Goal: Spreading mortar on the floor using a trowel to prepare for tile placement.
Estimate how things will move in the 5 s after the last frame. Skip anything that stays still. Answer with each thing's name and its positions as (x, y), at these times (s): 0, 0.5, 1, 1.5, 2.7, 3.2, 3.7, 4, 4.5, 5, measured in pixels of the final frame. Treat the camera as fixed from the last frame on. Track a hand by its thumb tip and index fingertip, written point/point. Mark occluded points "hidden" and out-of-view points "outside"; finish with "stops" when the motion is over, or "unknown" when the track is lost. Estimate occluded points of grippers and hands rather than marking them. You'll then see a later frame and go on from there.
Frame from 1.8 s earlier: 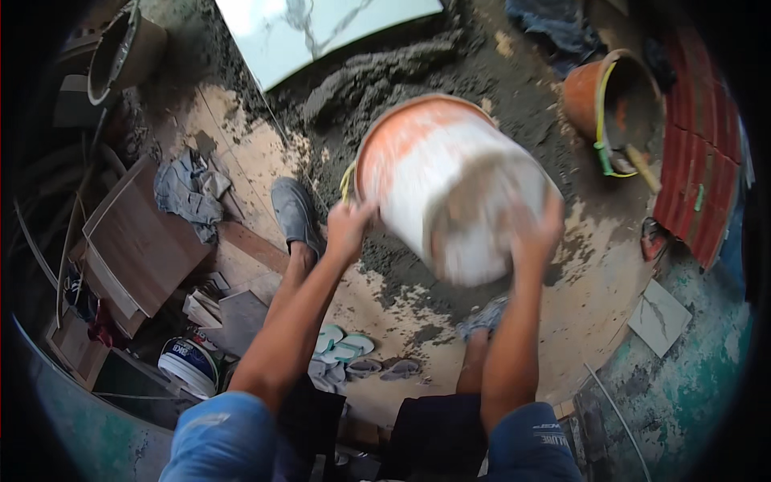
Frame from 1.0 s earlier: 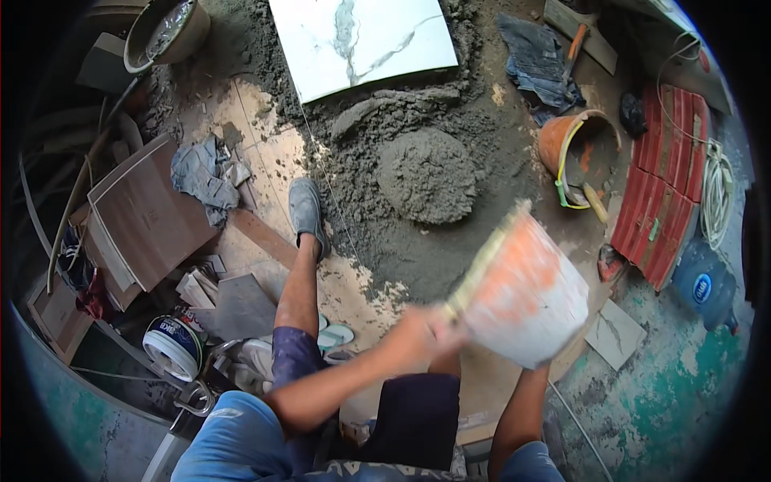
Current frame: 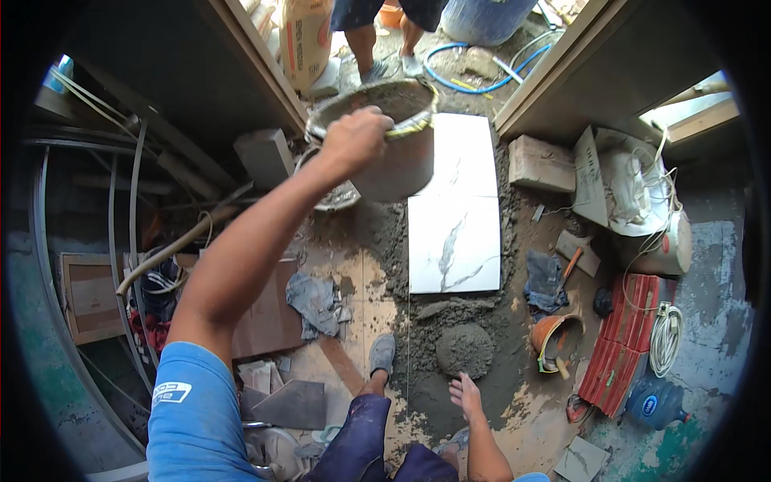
white and orange bucket with yellow handle: (376, 142) (334, 19) (328, 17) outside hidden hidden hidden hidden hidden hidden
steel trowel with wooden handle: (558, 364) (558, 364) (558, 364) (558, 364) (553, 354) (521, 413) (447, 360) (431, 359) (432, 358) (418, 360)
left hand: (380, 143)/(385, 132) outside outside (327, 58)/(324, 27) outside outside (387, 338)/(385, 329) unknown
right hand: (465, 374)/(460, 373) (499, 436)/(496, 432) (494, 474)/(491, 472) outside (549, 359)/(556, 358) (506, 421)/(512, 417) (430, 379)/(439, 374) (421, 381)/(431, 375) (413, 385)/(423, 379) (408, 383)/(417, 377)

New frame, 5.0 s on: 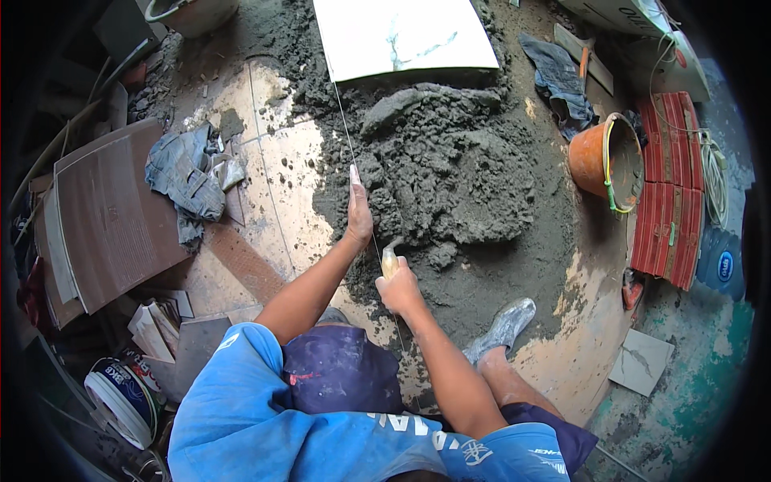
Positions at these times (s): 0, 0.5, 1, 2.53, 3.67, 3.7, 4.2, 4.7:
steel trowel with wooden handle: (390, 229) (479, 197) (411, 185) (375, 220) (447, 224) (449, 221) (379, 127) (365, 139)
left hand: (348, 182)/(345, 165) (326, 158)/(329, 145) unknown
right hand: (384, 281)/(398, 266) (455, 243)/(467, 234) (388, 245)/(406, 229) (372, 281)/(385, 265) (433, 270)/(437, 265) (436, 270)/(440, 265) (382, 190)/(403, 173) (368, 204)/(386, 189)

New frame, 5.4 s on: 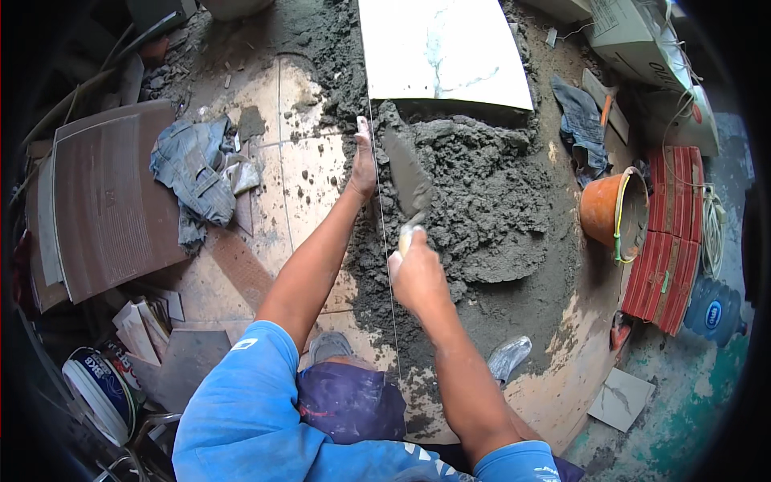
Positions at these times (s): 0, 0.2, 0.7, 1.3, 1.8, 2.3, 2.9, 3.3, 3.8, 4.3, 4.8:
steel trowel with wooden handle: (411, 187) (412, 156) (418, 158) (428, 148) (426, 233) (424, 221) (424, 273) (446, 244) (399, 156) (410, 158) (523, 268)
right hand: (400, 246)/(418, 230) (404, 222)/(421, 210) (405, 219)/(423, 204) (421, 209)/(437, 208) (439, 262)/(446, 272) (444, 248)/(452, 262) (435, 309)/(444, 313) (441, 278)/(452, 280) (394, 210)/(411, 206) (423, 225)/(434, 224) (509, 299)/(520, 291)

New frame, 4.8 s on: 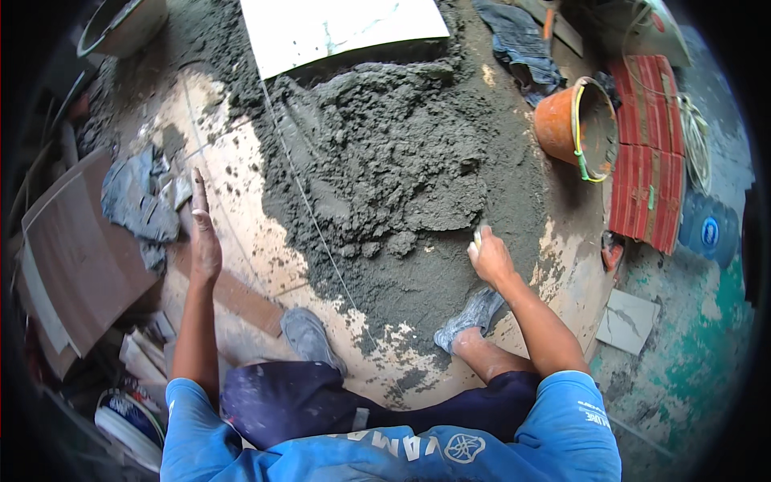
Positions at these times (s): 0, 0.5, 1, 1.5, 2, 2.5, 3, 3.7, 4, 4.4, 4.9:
steel trowel with wooden handle: (479, 211) (462, 240) (464, 237) (497, 94) (444, 170) (499, 164) (471, 166) (428, 222) (509, 142) (493, 156) (509, 187)
left hand: (201, 213)/(201, 176) (423, 389)/(382, 356) (422, 407)/(390, 387) (371, 446)/(337, 428) (438, 174)/(409, 163) (520, 198)/(471, 168) (390, 353)/(355, 333) (328, 389)/(296, 373) (338, 418)/(308, 402) (281, 377)/(243, 359) (75, 98)/(54, 108)
right hand: (470, 245)/(481, 235) (443, 275)/(454, 271) (462, 272)/(466, 273) (496, 135)/(508, 140) (462, 210)/(468, 210) (492, 209)/(496, 206) (476, 212)/(486, 205) (428, 254)/(429, 260) (498, 198)/(499, 201) (492, 197)/(501, 190) (524, 245)/(534, 240)

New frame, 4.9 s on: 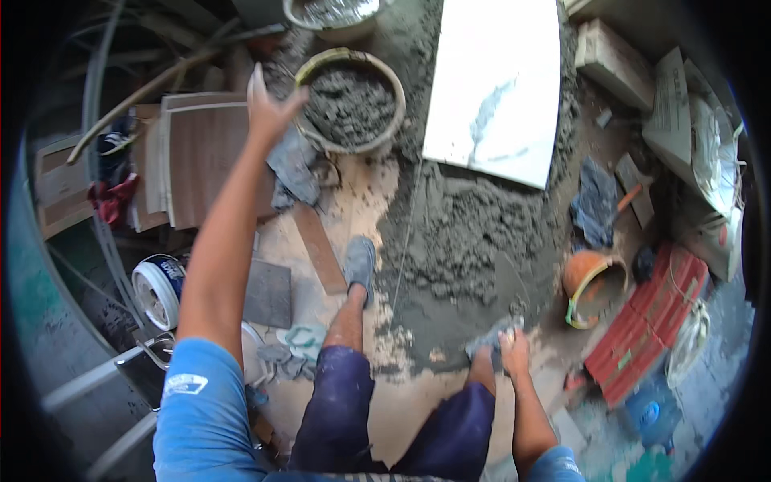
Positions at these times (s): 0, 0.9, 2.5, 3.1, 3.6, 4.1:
white and orange bucket with yellow handle: (348, 105) (428, 333) (514, 428) (487, 355) (486, 331) (487, 336)
steel trowel with wooden handle: (516, 301) (506, 405) hidden hidden hidden hidden
left hand: (312, 98)/(283, 79) (468, 377)/(451, 379) outside (482, 417)/(475, 405) (494, 372)/(486, 355) (495, 371)/(487, 355)
right hand: (501, 334)/(509, 335) (486, 430)/(486, 430) unknown

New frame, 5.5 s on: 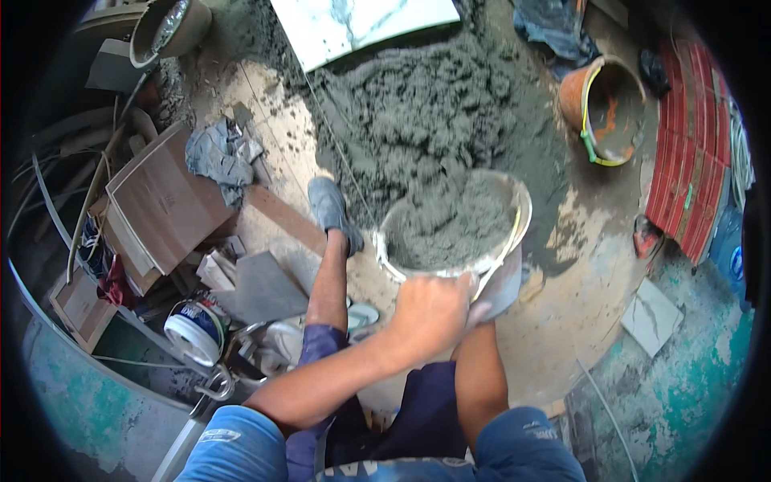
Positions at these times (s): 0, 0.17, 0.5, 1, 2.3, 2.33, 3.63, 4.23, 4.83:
white and orange bucket with yellow handle: (455, 239) (454, 233) (561, 292) (619, 256) (573, 216) stops
steel trowel with wooden handle: hidden hidden hidden hidden (389, 117) (393, 117) outside (441, 57) (418, 81)
left hand: (484, 296)/(472, 260) (482, 297)/(459, 278) (570, 384)/(546, 365) (614, 310)/(607, 302) (285, 285)/(273, 267) (290, 286)/(278, 267) (401, 366)/(368, 342) stops

